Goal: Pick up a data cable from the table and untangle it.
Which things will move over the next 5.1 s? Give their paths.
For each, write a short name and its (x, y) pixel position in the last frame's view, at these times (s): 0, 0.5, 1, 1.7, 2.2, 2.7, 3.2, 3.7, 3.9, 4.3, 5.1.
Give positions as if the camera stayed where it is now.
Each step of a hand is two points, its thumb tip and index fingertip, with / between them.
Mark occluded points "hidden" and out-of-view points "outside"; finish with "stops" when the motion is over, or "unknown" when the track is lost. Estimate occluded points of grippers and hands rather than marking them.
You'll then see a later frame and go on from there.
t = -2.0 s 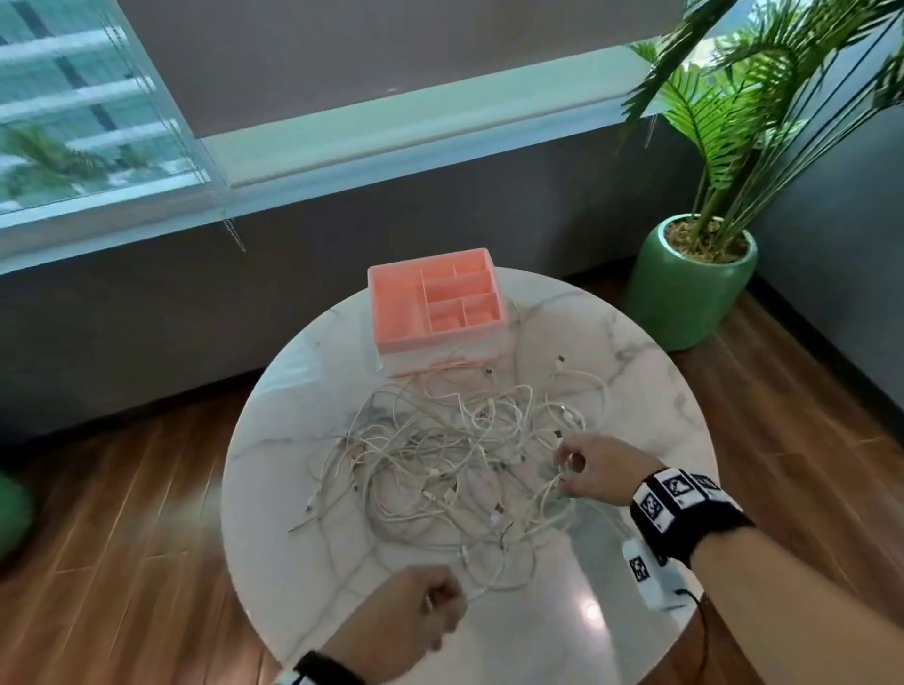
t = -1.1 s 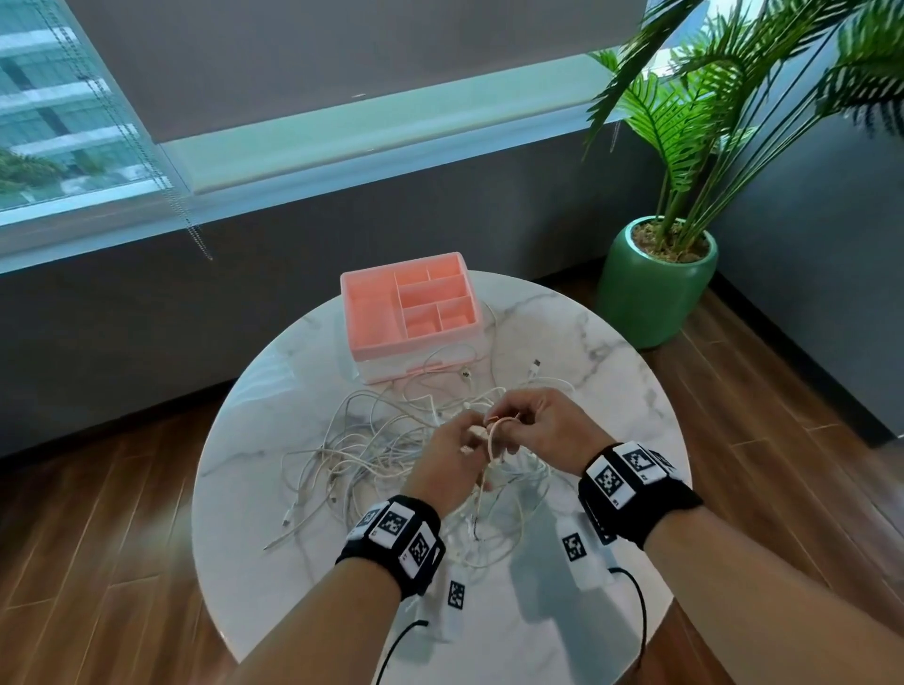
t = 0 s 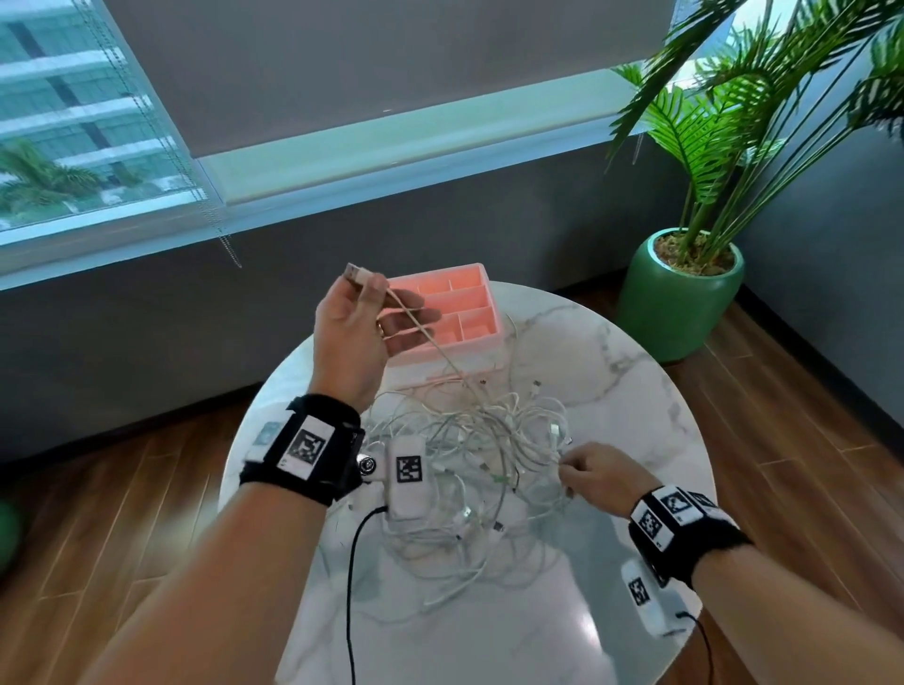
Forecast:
tangled white data cables: (466, 459) (458, 483) (465, 462) (441, 462) (459, 455) (482, 452) (464, 454) (474, 471) (457, 485) (456, 472) (438, 472)
left hand: (376, 275)/(386, 288) (373, 274)/(386, 291) (471, 359)/(488, 357) (287, 211)/(329, 240) (402, 327)/(428, 328) (453, 321)/(481, 341) (361, 294)/(395, 318) (436, 363)/(460, 370) (455, 395)/(476, 406) (341, 409)/(372, 435) (347, 440)/(331, 457)
right hand: (562, 477)/(572, 496) (471, 396)/(464, 401) (437, 295)/(444, 284) (503, 400)/(507, 404) (524, 241)/(528, 252) (473, 356)/(483, 323) (548, 439)/(545, 451) (441, 398)/(436, 366) (444, 430)/(445, 404) (537, 430)/(549, 444) (485, 507)/(474, 519)

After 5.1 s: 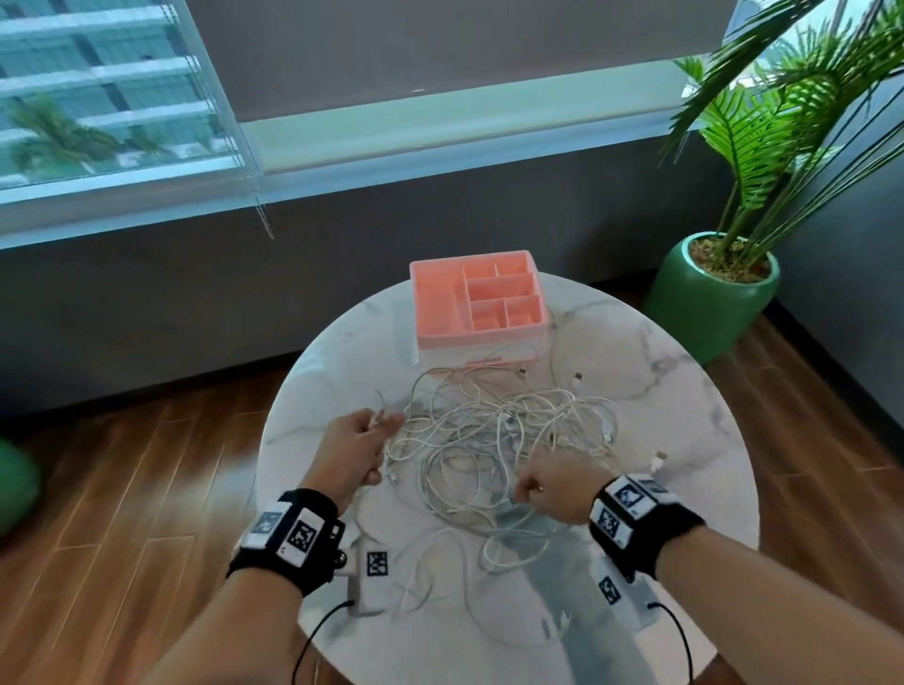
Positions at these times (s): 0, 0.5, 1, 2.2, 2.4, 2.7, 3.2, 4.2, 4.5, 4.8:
tangled white data cables: (487, 455) (493, 451) (500, 456) (475, 451) (480, 436) (488, 441) (486, 443) (520, 432) (510, 424) (523, 418)
left hand: (400, 415)/(384, 431) (458, 415)/(461, 430) (497, 363)/(517, 370) (415, 330)/(432, 356) (375, 330)/(393, 356) (317, 321)/(337, 341) (309, 290)/(331, 305) (524, 345)/(537, 343) (484, 347)/(497, 347) (446, 316)/(459, 312)
right hand: (531, 493)/(518, 504) (537, 480)/(533, 473) (499, 361)/(493, 360) (478, 441)/(484, 451) (512, 461)/(525, 470) (576, 452)/(573, 457) (560, 436)/(549, 431) (533, 343)/(550, 319) (565, 414)/(567, 407) (629, 438)/(594, 402)

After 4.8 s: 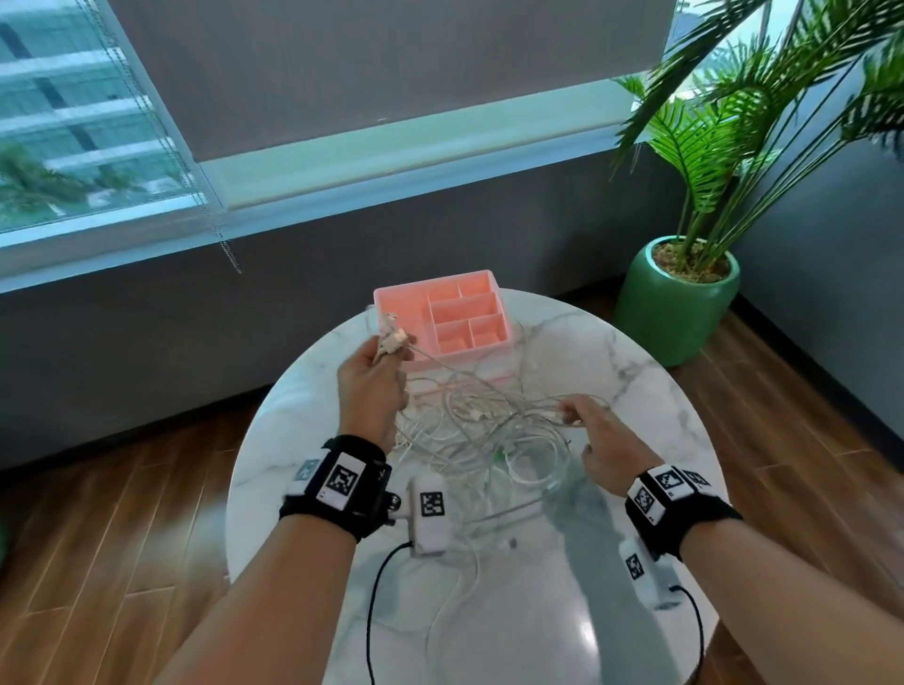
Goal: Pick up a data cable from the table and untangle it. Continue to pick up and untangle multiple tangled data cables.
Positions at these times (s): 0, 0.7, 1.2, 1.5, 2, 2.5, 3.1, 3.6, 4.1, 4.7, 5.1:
tangled white data cables: (487, 441) (465, 458) (473, 459) (477, 454) (481, 454) (469, 451) (489, 442) (506, 449) (491, 449) (497, 441) (462, 437)
left hand: (401, 346)/(413, 341) (407, 350)/(421, 348) (348, 348)/(362, 357) (269, 321)/(281, 325) (320, 323)/(332, 329) (256, 310)/(269, 316) (448, 341)/(454, 345) (493, 375)/(497, 378) (404, 349)/(395, 356) (314, 332)/(321, 335) (371, 328)/(380, 326)
right hand: (596, 451)/(559, 417) (467, 378)/(461, 381) (522, 387)/(526, 387) (621, 438)/(607, 445) (611, 400)/(600, 368) (540, 435)/(542, 451) (530, 318)/(530, 344) (502, 367)/(504, 356) (551, 415)/(539, 414) (640, 424)/(633, 431) (485, 422)/(464, 382)

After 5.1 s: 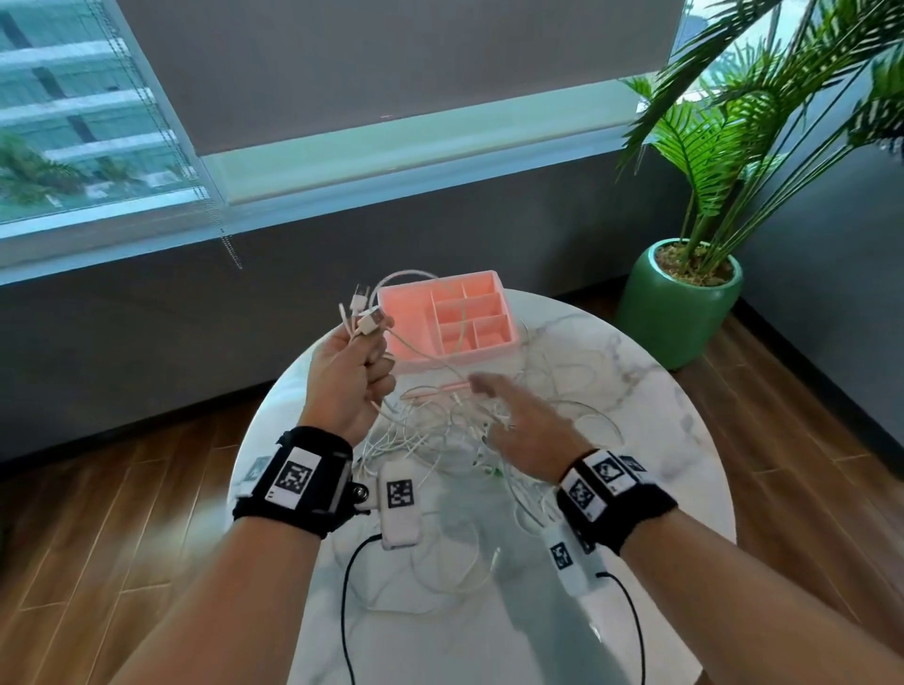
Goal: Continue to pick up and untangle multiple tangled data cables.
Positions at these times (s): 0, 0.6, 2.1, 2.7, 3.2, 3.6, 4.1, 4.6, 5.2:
tangled white data cables: (469, 441) (495, 449) (496, 452) (508, 454) (485, 461) (469, 441) (504, 454) (513, 463) (511, 454)
left hand: (377, 328)/(388, 326) (350, 332)/(350, 339) (435, 367)/(422, 370) (349, 349)/(336, 355) (424, 345)/(412, 355) (388, 350)/(378, 358) (369, 367)/(395, 378) (331, 325)/(353, 355) (457, 347)/(471, 358)
right hand: (491, 426)/(470, 384) (541, 367)/(530, 390) (517, 402)/(512, 408) (671, 433)/(666, 444) (459, 433)/(455, 418) (508, 312)/(494, 334) (781, 335)/(781, 368) (691, 463)/(685, 464) (516, 359)/(510, 358)

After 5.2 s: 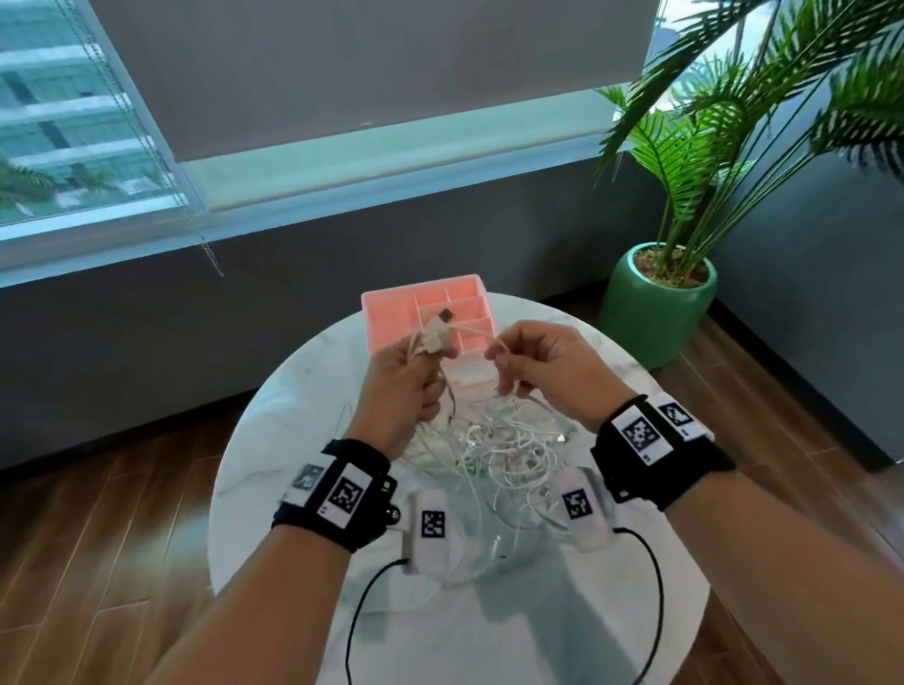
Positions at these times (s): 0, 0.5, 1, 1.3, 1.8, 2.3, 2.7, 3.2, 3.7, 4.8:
tangled white data cables: (494, 452) (483, 465) (481, 458) (486, 456) (486, 454) (472, 440) (422, 453) (471, 456) (478, 463) (463, 470)
left hand: (440, 348)/(454, 359) (461, 374)/(471, 374) (432, 355)/(436, 371) (333, 341)/(329, 364) (334, 360)/(338, 383) (407, 364)/(412, 379) (350, 308)/(373, 316) (294, 341)/(307, 351) (247, 357)/(260, 365) (417, 334)/(421, 357)
right hand: (497, 359)/(492, 358) (488, 388)/(489, 412) (493, 456)/(486, 443) (556, 410)/(541, 431) (595, 407)/(586, 413) (510, 304)/(498, 328) (445, 404)/(455, 434) (517, 450)/(490, 401) (616, 376)/(594, 366) (410, 429)/(406, 379)

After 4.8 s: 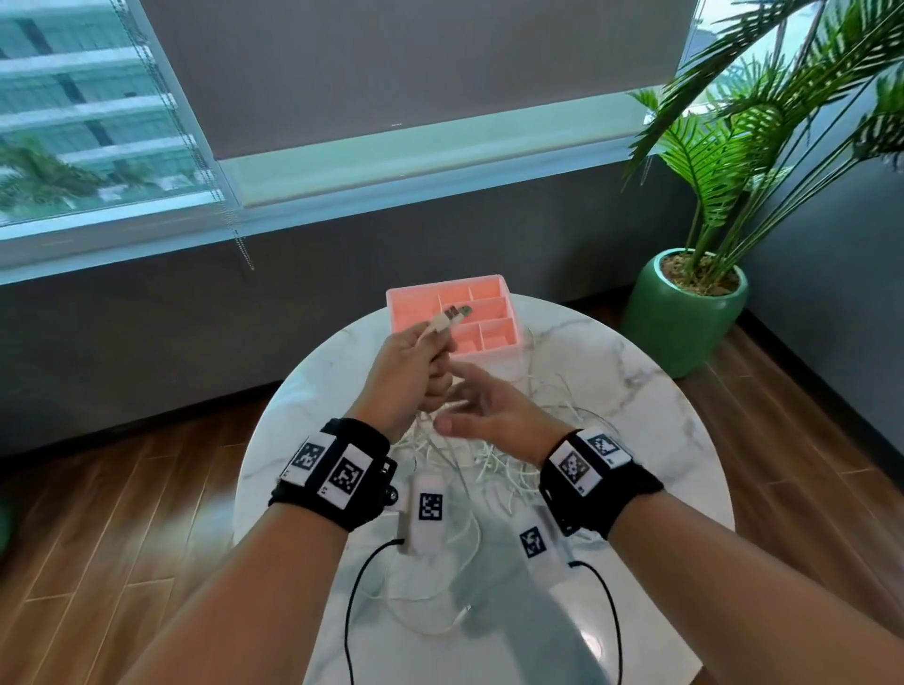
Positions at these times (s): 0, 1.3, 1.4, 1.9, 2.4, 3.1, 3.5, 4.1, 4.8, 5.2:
tangled white data cables: (483, 463) (492, 455) (491, 456) (490, 454) (497, 450) (470, 445) (490, 456) (527, 458) (531, 453) (523, 457)
left hand: (442, 329)/(446, 351) (438, 358)/(449, 375) (437, 366)/(442, 373) (439, 358)/(447, 364) (309, 320)/(335, 346) (186, 215)/(205, 270) (163, 281)/(186, 324) (407, 349)/(404, 389) (550, 362)/(536, 364) (447, 303)/(445, 338)
right hand: (432, 420)/(430, 372) (471, 339)/(470, 350) (468, 345)/(467, 356) (464, 366)/(463, 384) (581, 400)/(580, 389) (515, 463)/(533, 475) (616, 326)/(625, 354) (811, 109)/(799, 144) (530, 377)/(519, 370) (584, 347)/(590, 329)

